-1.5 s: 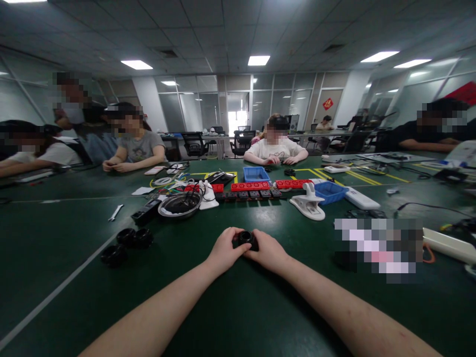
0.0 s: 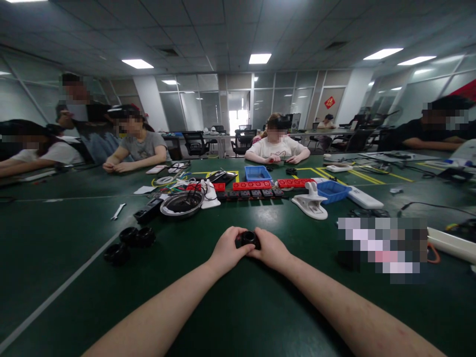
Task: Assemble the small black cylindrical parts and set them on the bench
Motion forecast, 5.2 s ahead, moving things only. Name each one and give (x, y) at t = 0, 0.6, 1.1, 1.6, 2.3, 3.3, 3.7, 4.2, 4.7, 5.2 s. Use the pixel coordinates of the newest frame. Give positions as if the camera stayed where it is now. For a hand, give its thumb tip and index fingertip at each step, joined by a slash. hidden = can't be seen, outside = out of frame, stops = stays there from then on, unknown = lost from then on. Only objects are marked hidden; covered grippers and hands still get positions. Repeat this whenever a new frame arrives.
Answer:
right hand: (247, 252)/(253, 240) (257, 257)/(245, 241) (247, 255)/(253, 243) (254, 258)/(249, 245) (252, 257)/(246, 233) (247, 255)/(251, 239) (256, 255)/(250, 246) (247, 252)/(254, 241) (256, 255)/(252, 244) (250, 258)/(249, 242)

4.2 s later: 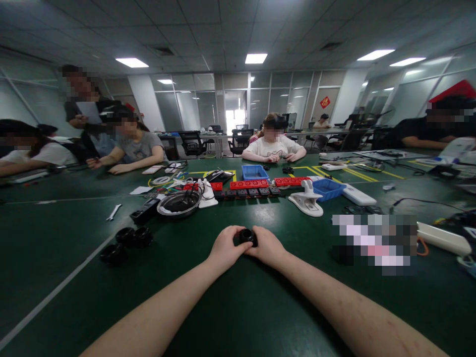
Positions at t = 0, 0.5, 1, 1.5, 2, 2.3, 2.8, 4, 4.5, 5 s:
right hand: (244, 249)/(251, 238) (253, 252)/(249, 242) (247, 255)/(246, 239) (246, 252)/(253, 243) (253, 255)/(242, 234) (255, 256)/(244, 242) (245, 253)/(248, 238) (252, 253)/(246, 244) (245, 254)/(250, 241) (249, 256)/(249, 244)

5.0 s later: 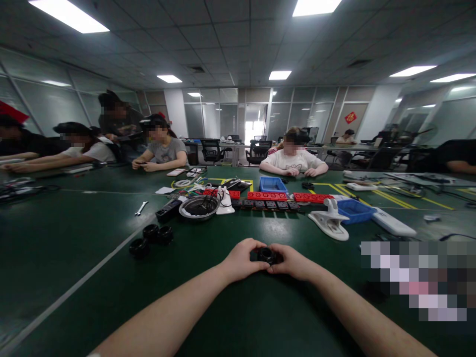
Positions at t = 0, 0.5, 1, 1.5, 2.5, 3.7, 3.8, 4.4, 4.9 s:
black cylindrical threaded body: (265, 256) (263, 254) (263, 254) (264, 254) (265, 254) (263, 254) (262, 254) (241, 244) (149, 270)
black ring collar: (266, 253) (265, 251) (265, 251) (265, 251) (265, 251) (267, 249) (267, 248) (274, 247) (273, 249)
left hand: (268, 267)/(267, 251) (267, 264)/(265, 249) (267, 264)/(265, 247) (267, 266)/(268, 250) (267, 263)/(266, 248) (267, 266)/(262, 253) (266, 265)/(260, 252) (249, 254)/(238, 242) (165, 275)/(148, 258)
right hand: (267, 272)/(266, 259) (266, 271)/(260, 248) (265, 268)/(267, 257) (270, 271)/(262, 258) (268, 270)/(266, 258) (261, 255)/(262, 245) (264, 254)/(263, 240) (276, 254)/(272, 240) (271, 255)/(270, 235)

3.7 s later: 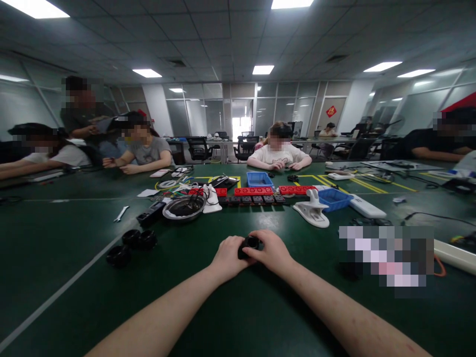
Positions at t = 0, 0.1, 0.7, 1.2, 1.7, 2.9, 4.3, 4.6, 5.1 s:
black cylindrical threaded body: (248, 248) (247, 248) (227, 240) (131, 273) (123, 266) (134, 258) stops
black ring collar: (252, 243) (252, 242) (260, 240) (258, 241) (258, 242) (244, 256) (128, 248) stops
left hand: (253, 259)/(248, 247) (253, 259)/(246, 246) (236, 249)/(224, 239) (147, 280)/(128, 265) (133, 276)/(119, 290) (253, 264)/(251, 241) (137, 256)/(135, 239) (139, 255)/(135, 241) (159, 253)/(157, 250)
right hand: (246, 250)/(248, 239) (249, 248)/(248, 234) (262, 246)/(258, 233) (257, 248)/(255, 229) (256, 249)/(254, 230) (266, 230)/(261, 230) (258, 243)/(255, 235) (257, 243)/(254, 236) (257, 241)/(256, 241)

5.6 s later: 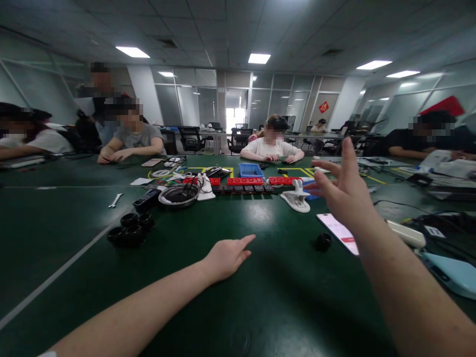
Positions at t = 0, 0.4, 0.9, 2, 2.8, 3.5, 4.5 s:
black cylindrical fitting with collar: (324, 242) (316, 239) (248, 226) (252, 226) (249, 225) stops
left hand: (251, 254)/(253, 240) (251, 255)/(246, 221) (236, 234)/(230, 215) (250, 231)/(250, 216) (250, 230)/(245, 220) (249, 233)/(247, 224) (248, 233)/(250, 224)
right hand: (312, 177)/(325, 151) (306, 237)/(308, 222) (250, 220)/(249, 207) (254, 236)/(249, 226) (250, 236)/(246, 221) (247, 237)/(252, 231) (250, 239)/(246, 227)

